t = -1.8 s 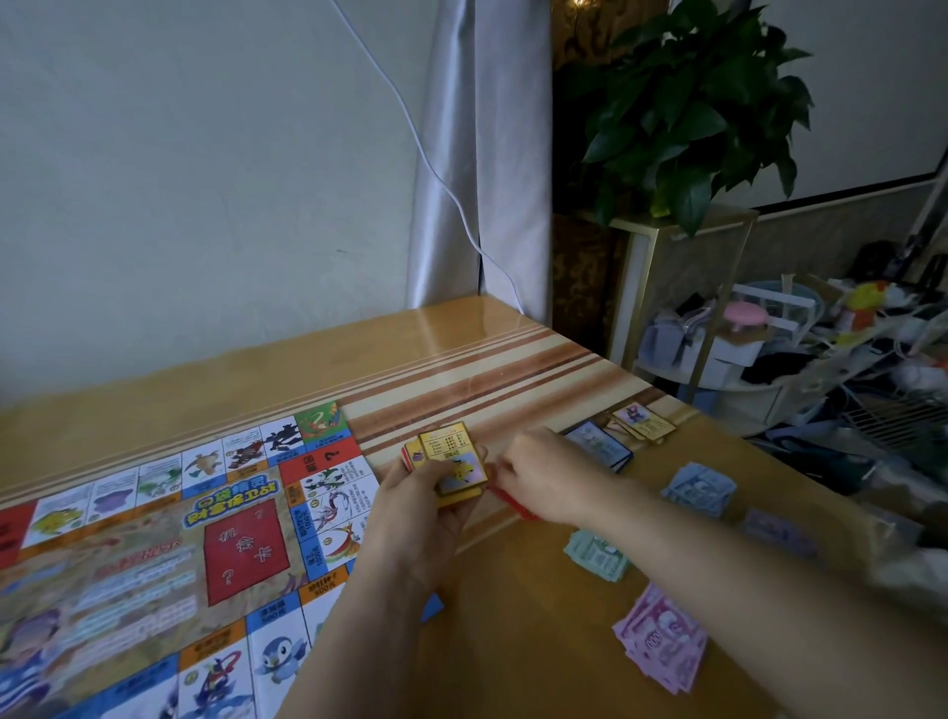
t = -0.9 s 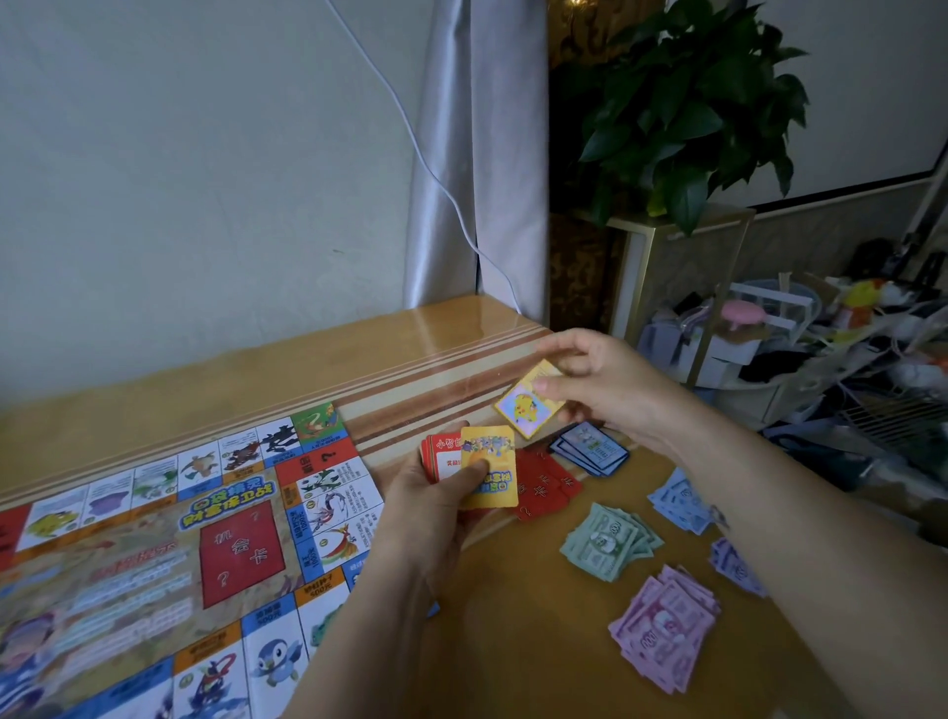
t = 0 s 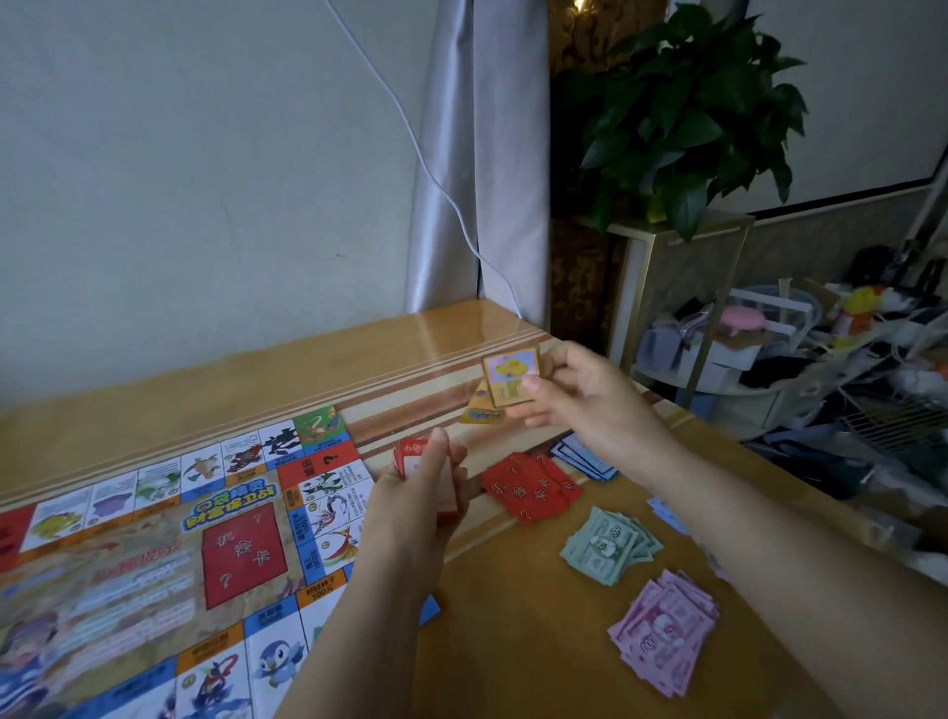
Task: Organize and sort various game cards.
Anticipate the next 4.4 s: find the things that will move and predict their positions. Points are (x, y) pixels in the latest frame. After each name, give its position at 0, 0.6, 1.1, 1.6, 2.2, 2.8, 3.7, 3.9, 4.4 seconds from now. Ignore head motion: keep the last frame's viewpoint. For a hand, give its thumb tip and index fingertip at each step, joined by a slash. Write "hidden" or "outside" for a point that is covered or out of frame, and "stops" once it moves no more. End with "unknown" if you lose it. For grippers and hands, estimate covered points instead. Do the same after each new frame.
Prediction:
stack of mixed game cards: (427, 468) (434, 461) (462, 477) (476, 470) (439, 466) (460, 476) (483, 479) (476, 480) (454, 474)
yellow cards with yellow character: (511, 378) (487, 432) (635, 420) (637, 422) (642, 425) hidden hidden hidden hidden
red game card: (428, 468) (436, 460) (463, 478) (485, 465) (521, 426) (547, 487) (547, 487) (547, 487) hidden
yellow card with green character: hidden hidden hidden hidden (446, 458) (501, 450) (616, 425) (639, 420) (639, 420)
red game card: hidden hidden hidden hidden hidden (465, 474) (502, 476) (504, 476) (536, 492)
left hand: (450, 430)/(467, 451) (470, 443)/(474, 445) (470, 456)/(488, 441) (501, 468)/(499, 446) (446, 461)/(465, 439) (471, 454)/(480, 442) (502, 467)/(501, 448) (495, 458)/(498, 441) (464, 462)/(461, 447)
right hand: (521, 380)/(523, 383) (488, 434)/(495, 432) (644, 414)/(644, 407) (483, 426)/(494, 437) (529, 416)/(516, 428) (494, 424)/(501, 418) (548, 383)/(557, 388) (483, 448)/(499, 448) (495, 444)/(501, 427)

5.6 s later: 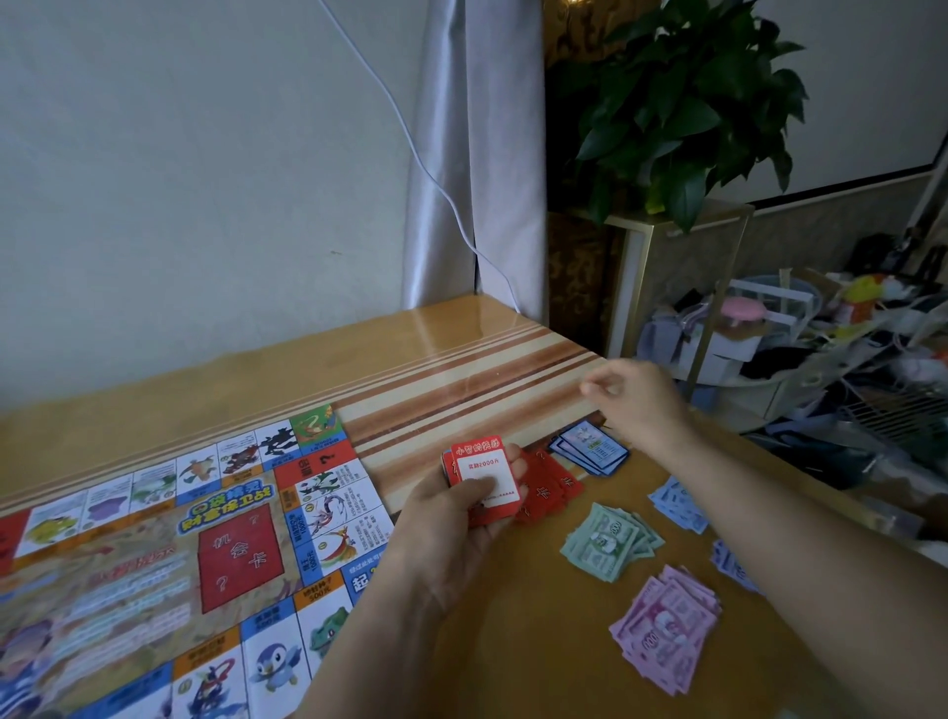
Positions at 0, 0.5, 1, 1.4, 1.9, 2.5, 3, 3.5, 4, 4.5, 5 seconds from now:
stack of mixed game cards: (481, 479) (469, 480) (452, 474) (450, 480) (447, 473) (461, 483) (488, 488) (477, 487) (454, 481) stops
red game card: (486, 474) (513, 438) (487, 414) (531, 496) hidden hidden hidden hidden hidden hidden hidden
red game card: hidden (469, 478) (473, 468) (480, 450) (509, 477) (540, 494) stops
blue game card: hidden hidden (431, 467) (449, 479) (446, 472) (539, 384) (596, 441) (600, 458) (600, 458) (600, 458) hidden
blue character cards: hidden hidden hidden hidden hidden (462, 482) (503, 485) (526, 479) (525, 444) (534, 448) (499, 464)
blue game card: hidden hidden hidden hidden hidden hidden hidden (486, 476) (493, 475) (503, 458) (556, 488)
left hand: (496, 481)/(505, 452) (477, 466)/(488, 441) (477, 460)/(476, 453) (464, 446)/(477, 443) (449, 464)/(457, 435) (468, 469)/(486, 442) (509, 477)/(510, 462) (502, 468)/(510, 462) (487, 468)/(486, 462) (470, 464)/(481, 460) (469, 451)/(485, 449)
right hand: (581, 382)/(576, 379) (505, 413)/(509, 420) (483, 406)/(478, 414) (471, 429)/(485, 391) (501, 464)/(506, 437) (547, 367)/(549, 371) (583, 452)/(582, 447) (518, 453)/(529, 449) (523, 411)/(500, 397) (517, 422)/(505, 419) (485, 441)/(534, 446)

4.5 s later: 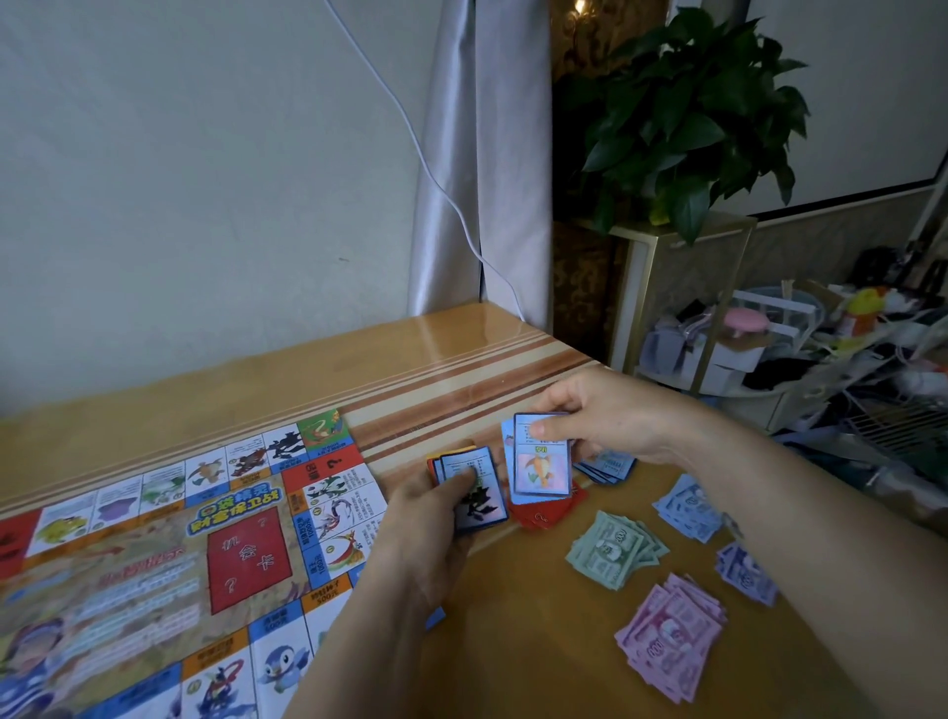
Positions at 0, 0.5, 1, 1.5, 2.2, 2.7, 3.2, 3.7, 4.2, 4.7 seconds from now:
stack of mixed game cards: (468, 488) (469, 487) (451, 492) (454, 485) (456, 489) (440, 482) (434, 478) (455, 481) (438, 477) (440, 478)
blue character cards: (541, 455) (506, 470) (513, 475) (494, 462) (479, 451) (473, 447) (457, 444) (506, 474) (582, 392) (584, 411)
blue game card: (515, 463) (569, 492) (569, 492) (569, 492) (510, 464) (510, 430) (511, 415) (517, 482) (581, 395) (584, 411)
red game card: hidden hidden (442, 479) (453, 484) (458, 493) (441, 488) (435, 481) (451, 482) stops
left hand: (478, 470)/(488, 466) (476, 457)/(493, 455) (485, 463)/(486, 465) (489, 462)/(488, 457) (487, 464)/(492, 460) (463, 451)/(475, 450) (454, 449)/(454, 444) (484, 468)/(486, 465) (449, 450)/(462, 442) (452, 451)/(465, 443)
right hand: (524, 429)/(512, 426) (493, 447)/(540, 453) (499, 451)/(496, 435) (487, 438)/(489, 432) (451, 462)/(489, 451) (488, 436)/(475, 415) (504, 413)/(518, 398) (501, 442)/(459, 386) (599, 386)/(582, 367) (598, 400)/(593, 377)

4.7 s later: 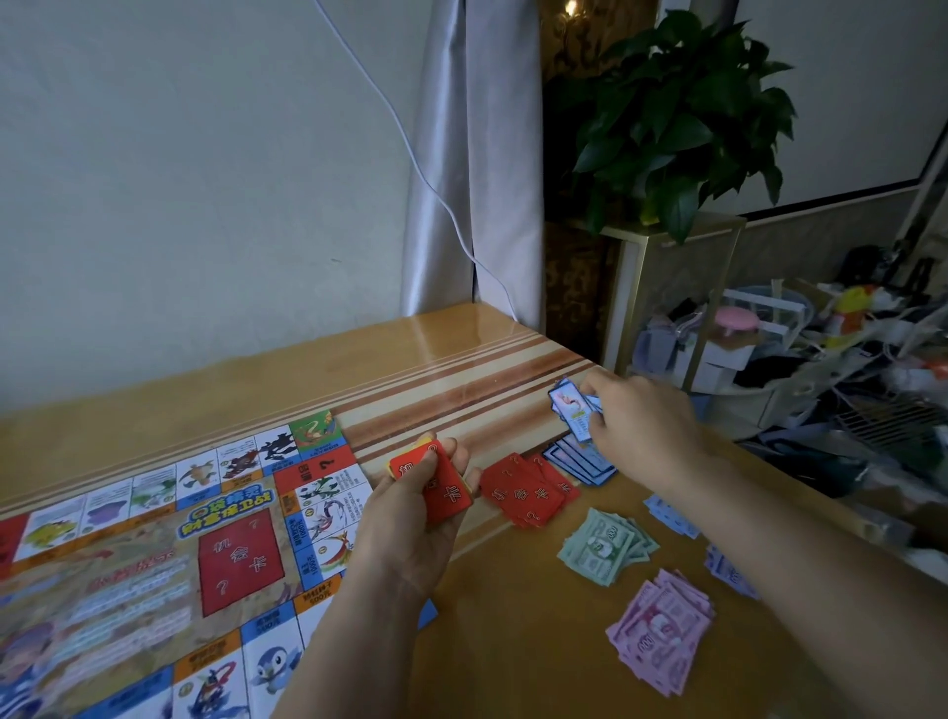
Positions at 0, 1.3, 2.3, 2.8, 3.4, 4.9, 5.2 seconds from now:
stack of mixed game cards: (432, 477) (468, 486) (463, 489) (475, 482) (445, 484) hidden hidden
blue character cards: (575, 409) (576, 452) stops
blue game card: (575, 409) hidden hidden (575, 446) stops
red game card: (436, 480) (478, 482) (537, 503) (537, 503) (537, 503) hidden hidden
yellow card with dark character: hidden (437, 475) (492, 484) (628, 397) (636, 423) hidden hidden
red game card: hidden hidden (454, 477) (483, 480) (476, 471) (517, 504) (517, 504)
left hand: (444, 450)/(457, 442) (480, 471)/(484, 440) (494, 473)/(496, 432) (482, 468)/(489, 432) (470, 457)/(479, 444) (479, 464)/(484, 440) (476, 449)/(482, 430)
right hand: (589, 398)/(584, 376) (510, 414)/(516, 417) (478, 454)/(492, 452) (642, 399)/(638, 387) (469, 481)/(483, 471) (641, 421)/(634, 419) (628, 393)/(612, 388)

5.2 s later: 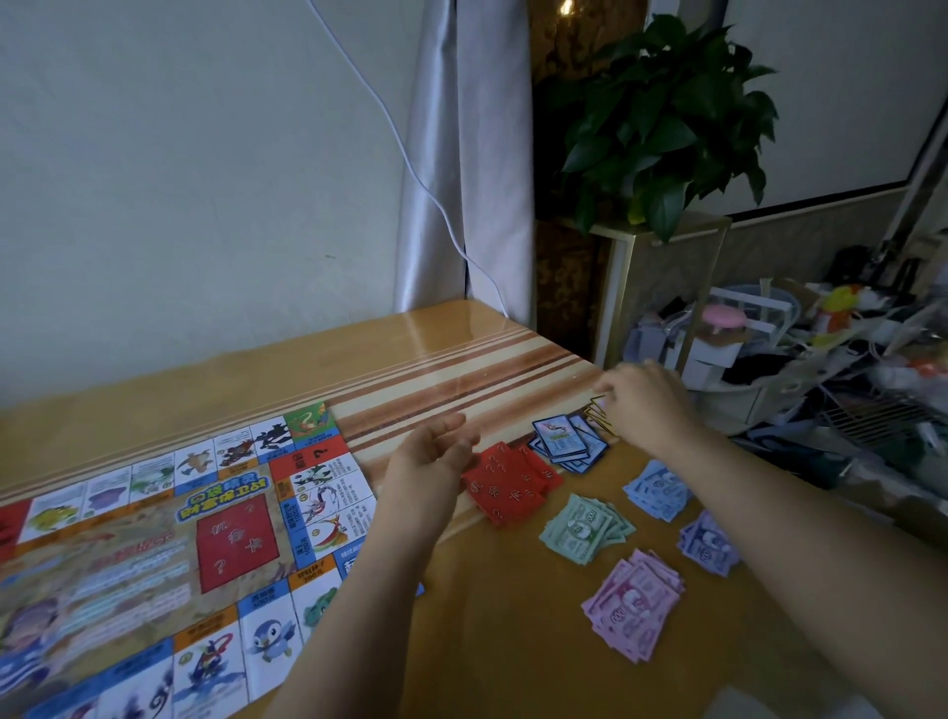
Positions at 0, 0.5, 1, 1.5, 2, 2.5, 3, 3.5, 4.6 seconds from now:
left hand: (462, 436)/(469, 419) (172, 536)/(193, 496) outside outside outside outside outside outside outside
right hand: (610, 385)/(595, 381) (222, 542)/(204, 535) outside outside unknown

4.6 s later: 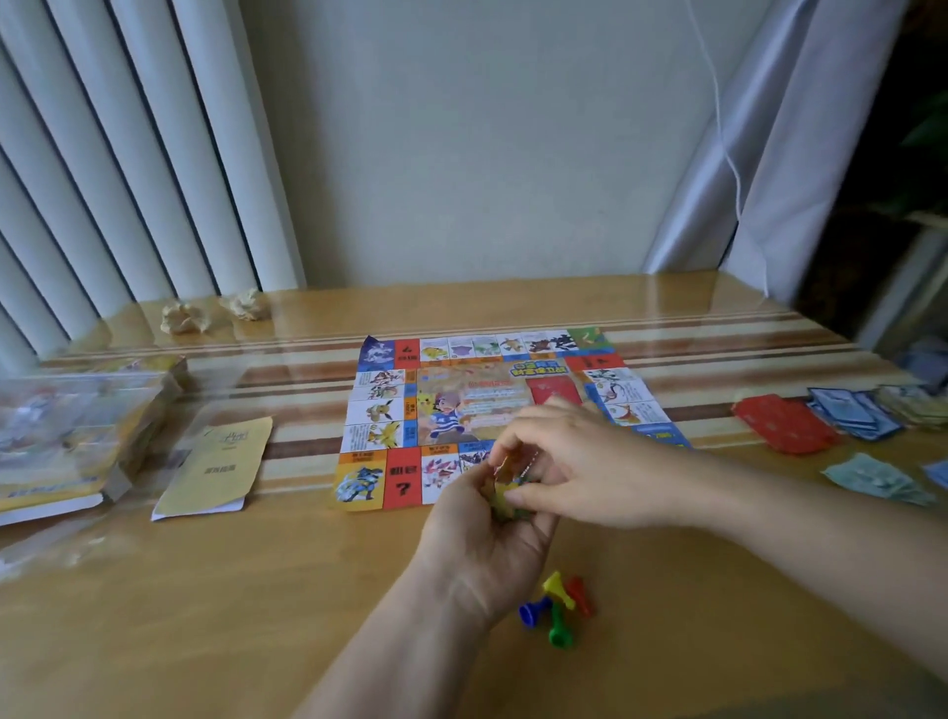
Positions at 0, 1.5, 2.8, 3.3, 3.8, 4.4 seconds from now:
pile of colorful star tokens: (508, 497) (543, 474) (573, 479) (561, 469) (688, 378) (720, 365)
yellow star token: hidden hidden (563, 454) (612, 389) (770, 354) (758, 367)
left hand: (507, 447)/(561, 442) (523, 432)/(575, 434) (567, 437)/(611, 440) (558, 432)/(578, 426) (700, 372)/(718, 350) (725, 353)/(737, 343)
right hand: (493, 493)/(479, 461) (524, 477)/(521, 452) (552, 449)/(560, 464) (606, 387)/(599, 375) (763, 355)/(770, 355) (744, 372)/(750, 367)

